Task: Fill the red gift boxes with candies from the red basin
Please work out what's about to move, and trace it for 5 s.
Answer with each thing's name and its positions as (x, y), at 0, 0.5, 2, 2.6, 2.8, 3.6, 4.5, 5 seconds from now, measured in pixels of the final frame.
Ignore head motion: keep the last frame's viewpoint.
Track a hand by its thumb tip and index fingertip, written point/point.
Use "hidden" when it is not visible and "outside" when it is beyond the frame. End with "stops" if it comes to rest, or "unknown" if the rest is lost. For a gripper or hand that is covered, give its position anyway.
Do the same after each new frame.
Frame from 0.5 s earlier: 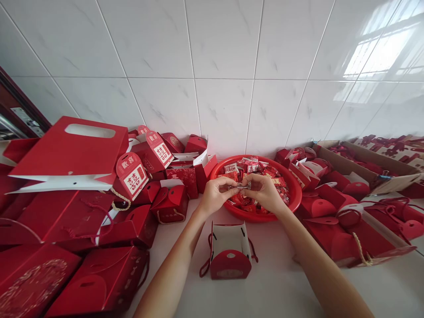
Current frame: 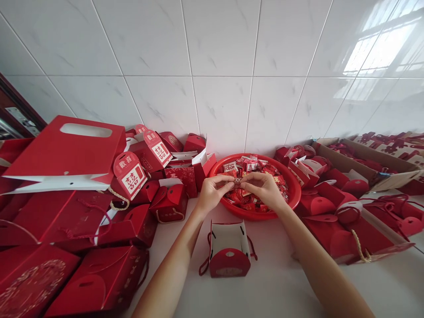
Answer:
handful of red wrapped candies: (235, 183) (235, 180) hidden (233, 178) (235, 174) (232, 173) (221, 174) (226, 175)
right hand: (239, 185)/(241, 185) (245, 181)/(247, 173) (256, 166)/(257, 174) (242, 180)/(241, 176) (242, 178)/(242, 162) (243, 176)/(244, 168) (251, 175)/(255, 184) (250, 170)/(254, 178)

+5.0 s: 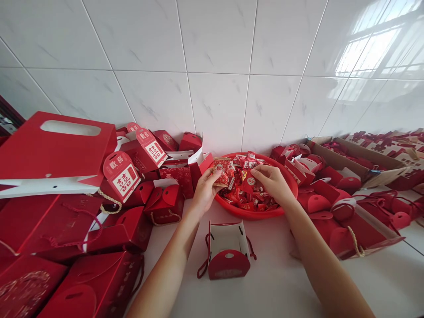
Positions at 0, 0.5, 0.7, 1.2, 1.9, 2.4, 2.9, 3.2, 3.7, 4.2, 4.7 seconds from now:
left hand: (225, 171)/(220, 173) (225, 171)/(218, 161) (225, 172)/(219, 161) (226, 172)/(222, 161) (226, 171)/(231, 171) (231, 175)/(231, 171) (228, 173)/(227, 171) (228, 173)/(227, 172) (228, 174)/(227, 171) (228, 174)/(227, 172) (229, 175)/(225, 169)
right hand: (248, 169)/(252, 177) (250, 186)/(247, 188) (240, 192)/(233, 185) (244, 192)/(235, 193) (236, 183)/(233, 185) (234, 181)/(234, 180) (263, 201)/(251, 199) (252, 198)/(241, 195) (257, 182)/(252, 183) (273, 195)/(260, 197) (265, 204)/(261, 201)

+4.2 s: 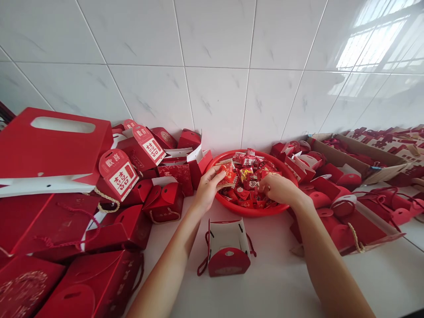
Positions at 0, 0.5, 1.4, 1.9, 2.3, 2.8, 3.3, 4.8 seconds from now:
left hand: (228, 171)/(227, 170) (228, 172)/(224, 167) (225, 170)/(219, 165) (224, 169)/(220, 166) (225, 170)/(220, 164) (224, 171)/(220, 164) (228, 172)/(223, 163) (234, 187)/(229, 158)
right hand: (273, 193)/(260, 195) (265, 201)/(261, 199) (252, 175)/(258, 181) (267, 192)/(262, 197) (262, 175)/(258, 180) (253, 169)/(252, 172) (245, 173)/(246, 169) (227, 197)/(241, 181)

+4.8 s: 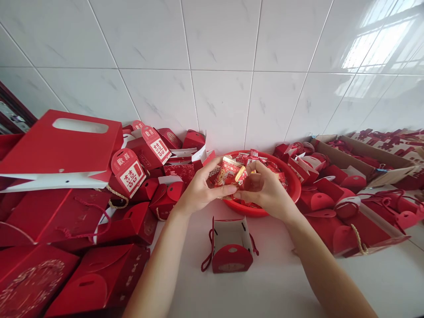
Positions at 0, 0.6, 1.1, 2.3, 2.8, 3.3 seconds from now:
handful of red wrapped candies: (229, 173) (215, 184) (216, 206) (213, 208) (228, 193) (230, 209)
left hand: (238, 186)/(233, 158) (220, 190)/(218, 156) (221, 212)/(228, 213) (218, 218)/(226, 215) (233, 199)/(247, 175) (230, 234)/(247, 182)
right hand: (231, 195)/(245, 180) (242, 225)/(241, 220) (232, 239)/(225, 224) (237, 249)/(226, 222) (228, 213)/(232, 190) (245, 215)/(240, 205)

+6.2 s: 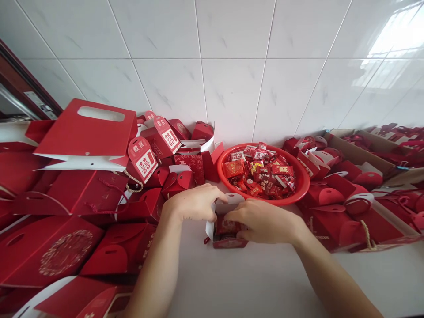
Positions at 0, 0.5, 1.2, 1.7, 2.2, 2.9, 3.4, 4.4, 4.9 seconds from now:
small red gift box with cord handles: (227, 226) (226, 225) (224, 227) (226, 229) (231, 232) (230, 230) (228, 231) (251, 236) (261, 239)
left hand: (211, 219)/(228, 212) (221, 215)/(224, 204) (229, 213)/(228, 205) (218, 212)/(233, 204) unknown
right hand: (241, 231)/(232, 230) (240, 217)/(239, 204) (230, 234)/(227, 225) (236, 228)/(234, 228) (238, 223)/(237, 228) (247, 209)/(241, 217) (239, 217)/(233, 215) (277, 208)/(274, 211) (263, 231)/(260, 221)

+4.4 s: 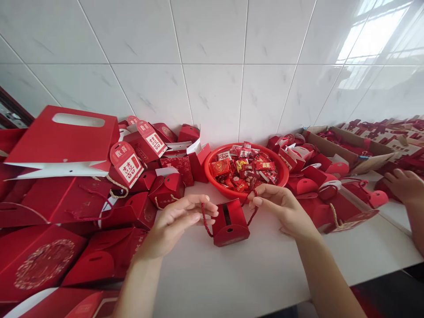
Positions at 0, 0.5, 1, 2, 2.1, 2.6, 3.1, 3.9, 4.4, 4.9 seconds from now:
small red gift box with cord handles: (229, 223) (241, 227) (243, 229) (254, 228) (257, 229) (288, 227) (303, 221) stops
large red gift box with slot handle: (65, 141) (65, 141) (65, 141) (65, 141) (65, 141) (65, 141) (65, 141) (65, 141) (71, 146) (57, 128)
left hand: (202, 213)/(209, 202) (224, 225)/(223, 206) (231, 221)/(239, 224) (269, 235)/(257, 195) (273, 240)/(261, 197) (271, 255)/(268, 222) (240, 244)/(240, 219) unknown
right hand: (253, 198)/(252, 201) (244, 221)/(243, 213) (249, 221)/(248, 216) (248, 220)/(248, 226) (257, 215)/(256, 221) (302, 218)/(306, 212) (267, 246)/(263, 227) (248, 231)/(242, 223) (220, 234)/(215, 239) (227, 225)/(221, 230)

